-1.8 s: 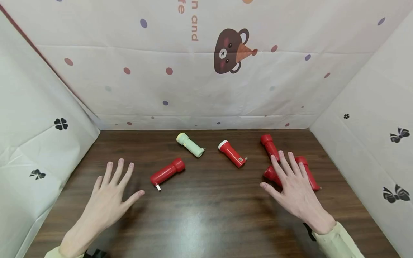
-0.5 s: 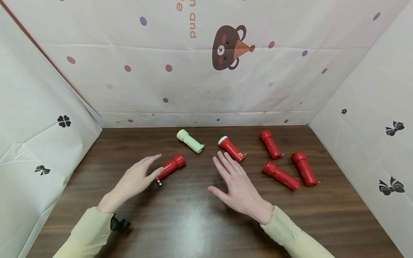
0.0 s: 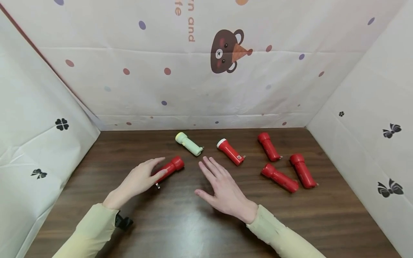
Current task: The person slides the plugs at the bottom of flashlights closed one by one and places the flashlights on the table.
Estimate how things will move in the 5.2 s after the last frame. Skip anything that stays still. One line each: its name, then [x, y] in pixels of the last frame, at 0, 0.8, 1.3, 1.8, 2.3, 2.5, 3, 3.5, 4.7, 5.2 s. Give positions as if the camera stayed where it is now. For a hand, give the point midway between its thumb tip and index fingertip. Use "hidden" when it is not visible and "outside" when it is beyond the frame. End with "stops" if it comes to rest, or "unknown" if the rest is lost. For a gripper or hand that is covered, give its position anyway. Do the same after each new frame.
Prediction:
red flashlight: [168, 170] [168, 170] [169, 169] [168, 166] [169, 163] [170, 162] [172, 161] [173, 159] [176, 156] [178, 155]
left hand: [165, 166] [169, 168] [171, 169] [170, 164] [171, 159] [171, 157] [173, 157] [174, 156] stops
right hand: [198, 179] [188, 177] [184, 176] [183, 176] [180, 177] [179, 178] [176, 179] [176, 178] [182, 173] [184, 171]

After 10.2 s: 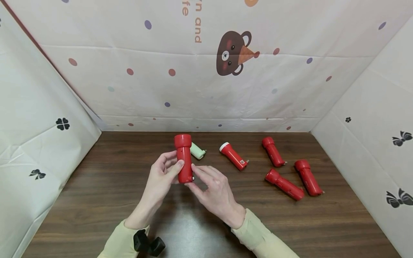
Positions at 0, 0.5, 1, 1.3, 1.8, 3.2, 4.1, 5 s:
red flashlight: [184, 159] [184, 159] [185, 159] [183, 159] [184, 159] [183, 168] [168, 174] [154, 181]
left hand: [182, 159] [182, 159] [182, 159] [180, 158] [181, 159] [182, 168] [166, 174] [153, 181]
right hand: [188, 176] [188, 177] [188, 177] [186, 177] [187, 176] [184, 182] [170, 192] [159, 196]

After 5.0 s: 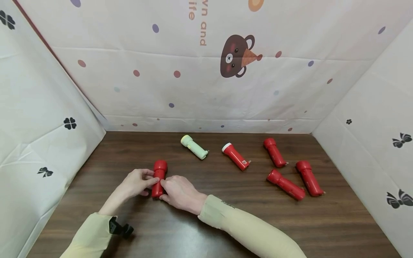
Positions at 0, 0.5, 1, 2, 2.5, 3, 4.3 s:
left hand: [157, 180] [156, 180] [156, 180] [154, 178] [151, 169] [155, 161] [184, 149]
right hand: [163, 195] [162, 195] [162, 195] [162, 195] [165, 190] [174, 188] [199, 181]

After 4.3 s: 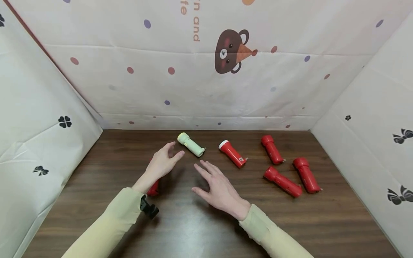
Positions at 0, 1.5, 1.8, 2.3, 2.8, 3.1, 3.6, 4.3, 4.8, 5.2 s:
pale green flashlight: [191, 145] [191, 145] [191, 145] [192, 145] [194, 146] [196, 145] [200, 148] [200, 152] [200, 156] [199, 160]
left hand: [180, 147] [199, 147] [199, 149] [197, 150] [200, 151] [204, 151] [208, 154] [210, 158] [208, 163] [207, 167]
right hand: [194, 178] [210, 159] [211, 158] [209, 157] [212, 155] [216, 152] [216, 152] [215, 155] [214, 163] [213, 167]

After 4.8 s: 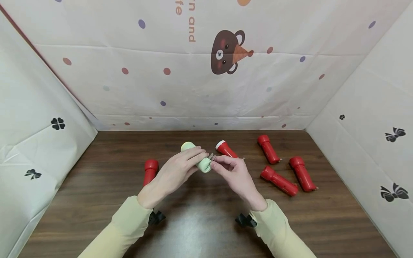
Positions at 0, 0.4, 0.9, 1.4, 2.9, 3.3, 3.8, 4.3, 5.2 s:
pale green flashlight: [196, 157] [195, 161] [195, 162] [194, 162] stops
left hand: [205, 164] [203, 168] [203, 171] [202, 171] [201, 172] stops
right hand: [211, 164] [210, 168] [209, 170] [208, 172] [206, 174] [205, 174] [205, 176] [204, 176] [201, 178]

